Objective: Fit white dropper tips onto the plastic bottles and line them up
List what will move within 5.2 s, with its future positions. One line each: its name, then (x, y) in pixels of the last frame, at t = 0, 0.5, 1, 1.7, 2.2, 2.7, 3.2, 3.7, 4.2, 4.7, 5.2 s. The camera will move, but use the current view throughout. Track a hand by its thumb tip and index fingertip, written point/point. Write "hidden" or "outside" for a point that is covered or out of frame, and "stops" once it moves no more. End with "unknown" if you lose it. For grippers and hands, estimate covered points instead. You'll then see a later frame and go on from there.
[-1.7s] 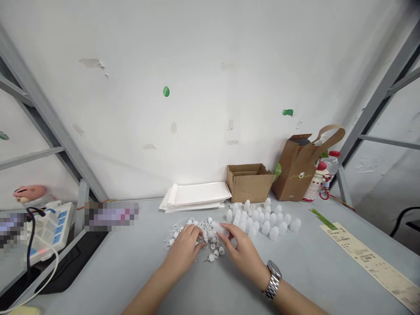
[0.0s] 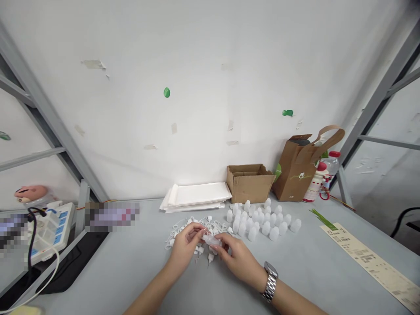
translucent plastic bottle: (213, 241) (215, 237) (215, 238) (215, 236) (216, 235) (217, 232) (214, 239) (215, 239) (216, 238) stops
left hand: (205, 229)/(206, 231) (207, 230)/(205, 229) (209, 231)/(205, 229) (204, 229)/(212, 226) (205, 227)/(206, 224) (205, 229)/(207, 228) (208, 230)/(213, 228) stops
right hand: (214, 246)/(211, 244) (216, 240)/(216, 242) (216, 242)/(216, 241) (217, 243)/(216, 239) (219, 242)/(218, 235) (219, 240)/(219, 235) (217, 245)/(216, 241) stops

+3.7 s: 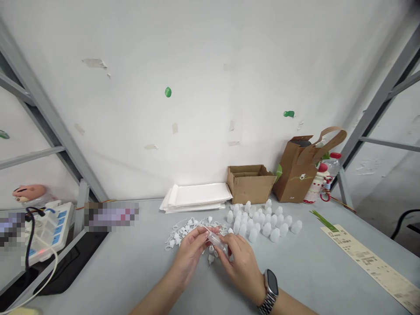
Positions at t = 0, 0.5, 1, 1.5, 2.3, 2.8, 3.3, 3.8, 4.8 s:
translucent plastic bottle: (215, 240) (217, 239) (217, 239) (218, 239) (218, 238) (217, 238) (214, 242) (217, 229) (216, 231)
thin white cap strap: (206, 228) (204, 229) (204, 229) (204, 227) (205, 225) (205, 224) (204, 228) (206, 214) (204, 216)
left hand: (210, 231)/(213, 232) (210, 232)/(214, 231) (210, 233)/(215, 229) (209, 234)/(213, 230) (208, 232)/(210, 226) (207, 233)/(208, 227) (208, 234)/(209, 231) (198, 226)/(198, 225) (208, 243)/(212, 239)
right hand: (219, 246)/(216, 242) (219, 245)/(218, 242) (219, 244)/(218, 242) (217, 244)/(218, 244) (215, 241)/(221, 245) (216, 241)/(220, 246) (216, 246)/(217, 253) (221, 232)/(222, 242) (219, 234)/(220, 243)

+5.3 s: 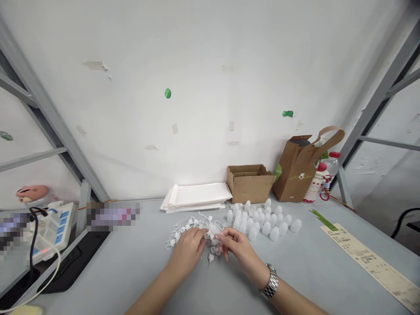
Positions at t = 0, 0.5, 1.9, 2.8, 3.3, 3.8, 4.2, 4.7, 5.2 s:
translucent plastic bottle: (216, 230) (216, 231) (215, 233) (215, 234) (216, 238) stops
thin white cap strap: (203, 215) (203, 216) (201, 220) (201, 221) (201, 224) (200, 227) (199, 230) hidden hidden
white dropper tip: hidden (200, 247) (206, 233) (206, 230) (208, 232) stops
left hand: (206, 239)/(210, 233) (204, 247)/(198, 249) (206, 237)/(205, 238) (208, 231)/(206, 231) (207, 229)/(205, 233) (207, 228)/(208, 231) (208, 231)/(209, 232) (206, 228)/(206, 227) (206, 230)/(208, 231)
right hand: (218, 233)/(219, 242) (218, 234)/(220, 243) (214, 238)/(218, 243) (215, 239)/(219, 243) (216, 246)/(218, 245) (218, 247)/(218, 246) (215, 247)/(217, 248) (212, 240)/(213, 247) (215, 249)/(214, 244)

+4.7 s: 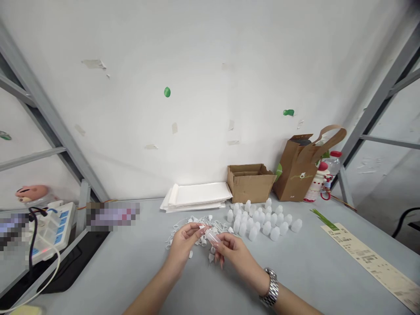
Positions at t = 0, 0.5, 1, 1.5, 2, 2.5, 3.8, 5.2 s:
left hand: (206, 228)/(206, 227) (206, 231)/(208, 231) (207, 229)/(208, 229) (207, 230)/(206, 233) (206, 228)/(205, 233) (209, 230)/(207, 236) (197, 222)/(197, 230) (209, 231)/(209, 233)
right hand: (212, 240)/(213, 247) (215, 249)/(214, 244) (215, 237)/(213, 248) (221, 229)/(215, 257) (217, 236)/(215, 254) (214, 240)/(217, 253) (215, 243)/(218, 247) (215, 249)/(215, 246)

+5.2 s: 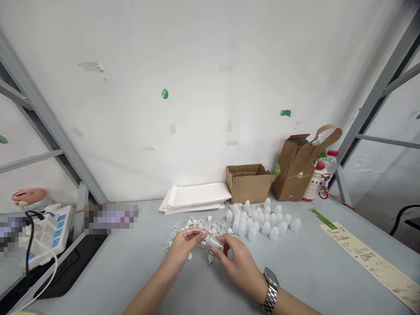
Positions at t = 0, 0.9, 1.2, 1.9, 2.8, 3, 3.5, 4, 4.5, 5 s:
translucent plastic bottle: (215, 243) (214, 249) (212, 254) (214, 246) (212, 245) (212, 246) (213, 240) (172, 217) (161, 218) (162, 216)
white dropper tip: (207, 238) (206, 242) (202, 246) (206, 238) (204, 238) (205, 238) (208, 230) (178, 212) hidden hidden
left hand: (207, 232)/(208, 234) (208, 233)/(208, 218) (199, 223)/(203, 219) (198, 225)/(201, 227) (199, 225)/(203, 229) (200, 226)/(205, 231) (208, 233)/(212, 223) (183, 214)/(182, 213) (168, 215)/(165, 214) (170, 211)/(165, 203)
right hand: (215, 249)/(214, 247) (216, 242)/(213, 263) (213, 245)/(211, 268) (216, 238)/(214, 259) (214, 239)/(212, 258) (213, 241)/(212, 259) (216, 238)/(214, 253) (219, 234)/(216, 237) (236, 219)/(237, 222) (238, 220)/(236, 224)

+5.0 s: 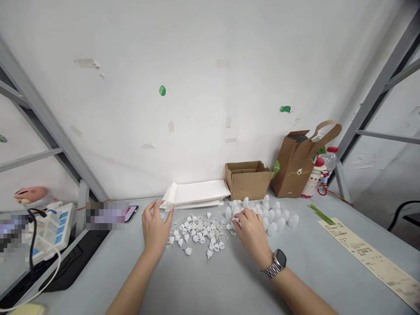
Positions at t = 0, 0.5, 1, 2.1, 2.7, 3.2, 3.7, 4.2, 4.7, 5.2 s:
translucent plastic bottle: (236, 220) (234, 221) (213, 256) (214, 257) (221, 230) (218, 234) stops
left hand: (170, 208)/(164, 200) (164, 211)/(158, 212) (165, 213)/(161, 214) (170, 212)/(154, 200) (197, 226)/(197, 219) (199, 228)/(202, 229) (197, 225)/(200, 222) (198, 228)/(202, 230) (195, 225)/(201, 225) (191, 223)/(202, 217)
right hand: (237, 216)/(235, 220) (235, 217)/(233, 221) (214, 252)/(212, 250) (217, 263)/(208, 257) (219, 233)/(215, 221) (216, 240)/(212, 235) (216, 241)/(215, 240) stops

